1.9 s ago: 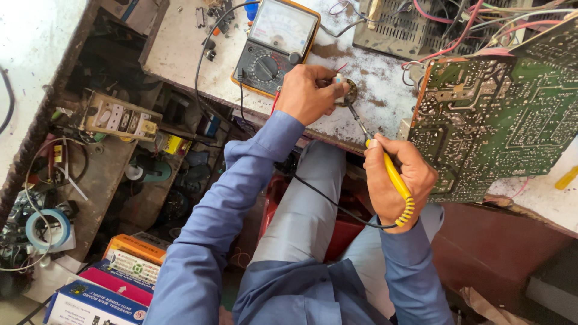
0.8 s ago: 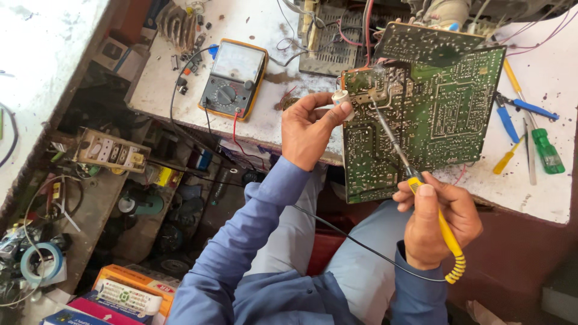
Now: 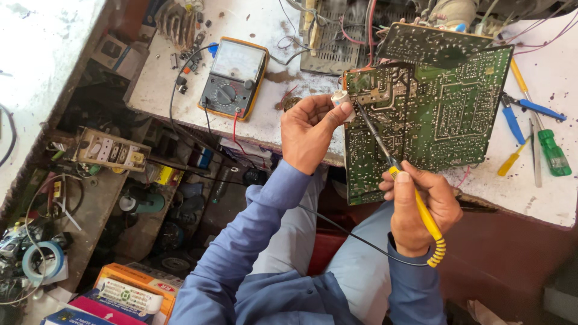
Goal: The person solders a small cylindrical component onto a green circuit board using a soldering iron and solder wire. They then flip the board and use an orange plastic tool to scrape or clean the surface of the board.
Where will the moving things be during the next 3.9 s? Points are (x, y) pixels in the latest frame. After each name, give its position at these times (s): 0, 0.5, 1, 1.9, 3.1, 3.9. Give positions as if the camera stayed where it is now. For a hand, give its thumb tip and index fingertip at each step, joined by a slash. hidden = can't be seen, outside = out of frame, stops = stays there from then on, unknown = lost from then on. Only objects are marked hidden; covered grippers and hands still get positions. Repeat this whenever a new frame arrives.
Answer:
right hand: (404, 175)/(405, 165) (402, 174)/(403, 165) (400, 173)/(401, 164) (392, 171)/(395, 162) stops

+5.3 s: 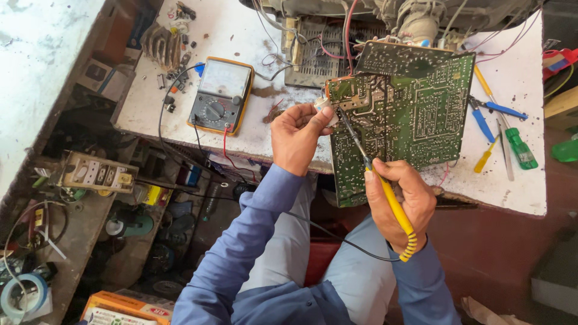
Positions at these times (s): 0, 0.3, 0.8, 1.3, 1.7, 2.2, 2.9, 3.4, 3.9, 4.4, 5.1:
yellow soldering iron: (373, 171) (374, 172) (373, 171) (373, 172) (372, 171) (370, 170) (429, 222) (422, 198) (395, 185) (383, 176) (387, 171)
small white solder wire spool: (324, 107) (325, 108) (324, 109) (325, 108) (324, 107) (326, 106) (224, 226) (333, 118) (331, 112) (329, 112) (326, 112)
left hand: (327, 109)/(325, 111) (326, 110)/(325, 110) (327, 110)/(325, 110) (326, 110)/(325, 107) (325, 110)/(324, 106) (327, 109)/(324, 106) (229, 226)/(217, 222) (335, 122)/(331, 113) (336, 119)/(328, 113) (334, 119)/(328, 111) (330, 116)/(324, 111)
right hand: (371, 172)/(377, 163) (372, 173)/(376, 164) (372, 173)/(378, 163) (371, 174)/(379, 165) (372, 173)/(378, 165) (371, 173)/(376, 165) (435, 225)/(437, 217) (429, 205)/(430, 196) (397, 189)/(401, 179) (386, 181)/(390, 171) (388, 173)/(391, 163)

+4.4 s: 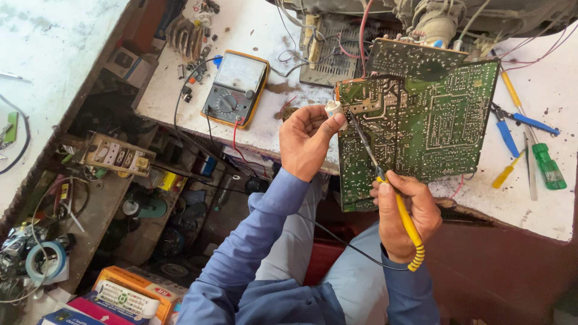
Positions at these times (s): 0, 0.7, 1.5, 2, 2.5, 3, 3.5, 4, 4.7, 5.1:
yellow soldering iron: (384, 181) (388, 175) (380, 176) (379, 178) (379, 177) (378, 176) (379, 175) (413, 224) (424, 216) (411, 209)
small white solder wire spool: (335, 111) (332, 111) (330, 110) (329, 110) (329, 110) (330, 111) (329, 111) (289, 150) (310, 136) (339, 118)
left hand: (340, 118)/(334, 110) (335, 115)/(331, 110) (334, 115)/(330, 110) (332, 114)/(329, 111) (333, 114)/(329, 111) (332, 115)/(330, 111) (332, 116)/(329, 112) (277, 157)/(277, 149) (311, 147)/(308, 131) (338, 127)/(332, 114)
right hand: (386, 186)/(391, 176) (388, 178)/(393, 167) (378, 181)/(385, 170) (376, 181)/(383, 171) (379, 181)/(385, 170) (378, 180)/(384, 170) (380, 180)/(385, 170) (420, 232)/(425, 219) (428, 228)/(434, 219) (414, 216)/(421, 205)

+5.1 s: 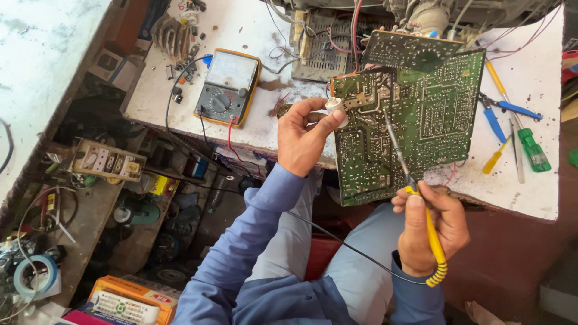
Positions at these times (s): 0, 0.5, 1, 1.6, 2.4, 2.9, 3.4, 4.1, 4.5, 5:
yellow soldering iron: (413, 191) (406, 190) (403, 190) (383, 178) (375, 170) (377, 169) (384, 167) stops
small white solder wire spool: (336, 108) (322, 118) (332, 116) (331, 106) stops
left hand: (337, 117)/(329, 104) (322, 124)/(320, 112) (334, 121)/(331, 109) (335, 112)/(330, 102) stops
right hand: (416, 197)/(422, 187) (409, 195)/(416, 185) (405, 195)/(412, 184) (384, 183)/(390, 172) (375, 174)/(381, 164) (375, 174)/(383, 164) (383, 170)/(390, 159) (380, 168)/(386, 157) stops

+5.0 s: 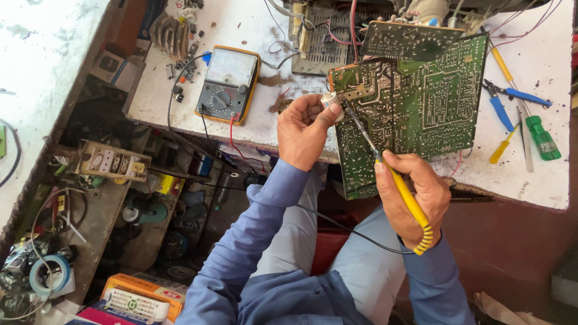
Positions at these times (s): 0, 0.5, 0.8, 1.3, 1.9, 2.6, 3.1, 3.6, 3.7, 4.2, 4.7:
yellow soldering iron: (383, 162) (383, 163) (382, 163) (384, 166) (444, 216) (406, 167) (401, 157) (398, 161) (395, 161) (389, 164) (417, 166)
small white solder wire spool: (331, 103) (332, 103) (332, 102) (336, 103) (208, 257) (325, 117) (318, 112) (319, 112) (320, 112) (322, 105) (316, 102)
left hand: (335, 107)/(328, 100) (336, 108)/(330, 100) (336, 108)/(330, 100) (338, 107)/(332, 100) (211, 251)/(202, 245) (326, 119)/(323, 110) (317, 115)/(316, 104) (316, 112)/(317, 104) (316, 112)/(318, 103) (319, 105)/(319, 100) (315, 105)/(313, 97)
right hand: (380, 166)/(386, 155) (382, 165)/(387, 155) (381, 167)/(387, 156) (381, 169)/(388, 158) (453, 219)/(450, 209) (421, 165)/(414, 169) (416, 153)/(407, 158) (411, 159)/(404, 161) (409, 158)/(402, 163) (400, 161)/(395, 164) (434, 168)/(427, 165)

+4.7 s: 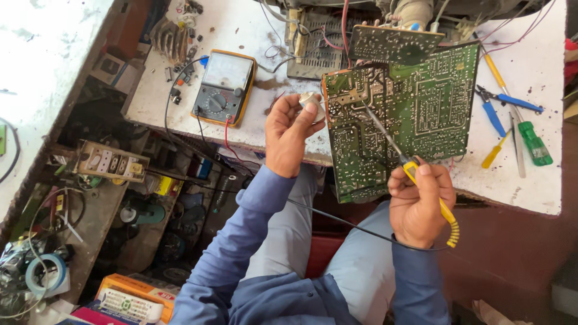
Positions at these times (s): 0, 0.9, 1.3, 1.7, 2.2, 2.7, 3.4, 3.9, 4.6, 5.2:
yellow soldering iron: (410, 168) outside (468, 316) (471, 287) (482, 223) (463, 206) (439, 112) (414, 76) (405, 77) (418, 83)
small white solder wire spool: (312, 104) (278, 66) (272, 49) (275, 77) (268, 83) stops
large green circuit board: (399, 116) (399, 116) (399, 116) (399, 116) (402, 119) (399, 120) (394, 111) (383, 117) (383, 118) (382, 122)
left hand: (310, 106)/(308, 99) (278, 75)/(275, 67) (275, 54)/(267, 44) (269, 89)/(276, 72) (342, 83)/(352, 65) (342, 110)/(352, 73) (342, 114)/(357, 79) (341, 108)/(349, 83) (339, 118)/(354, 81) (338, 115)/(353, 84)
right hand: (427, 170)/(419, 167) outside/(471, 309) outside/(471, 311) (505, 304)/(489, 271) (507, 243)/(495, 228) (469, 231)/(455, 217) (381, 120)/(405, 122) (359, 89)/(388, 89) (356, 84)/(386, 86) (366, 89)/(389, 98)

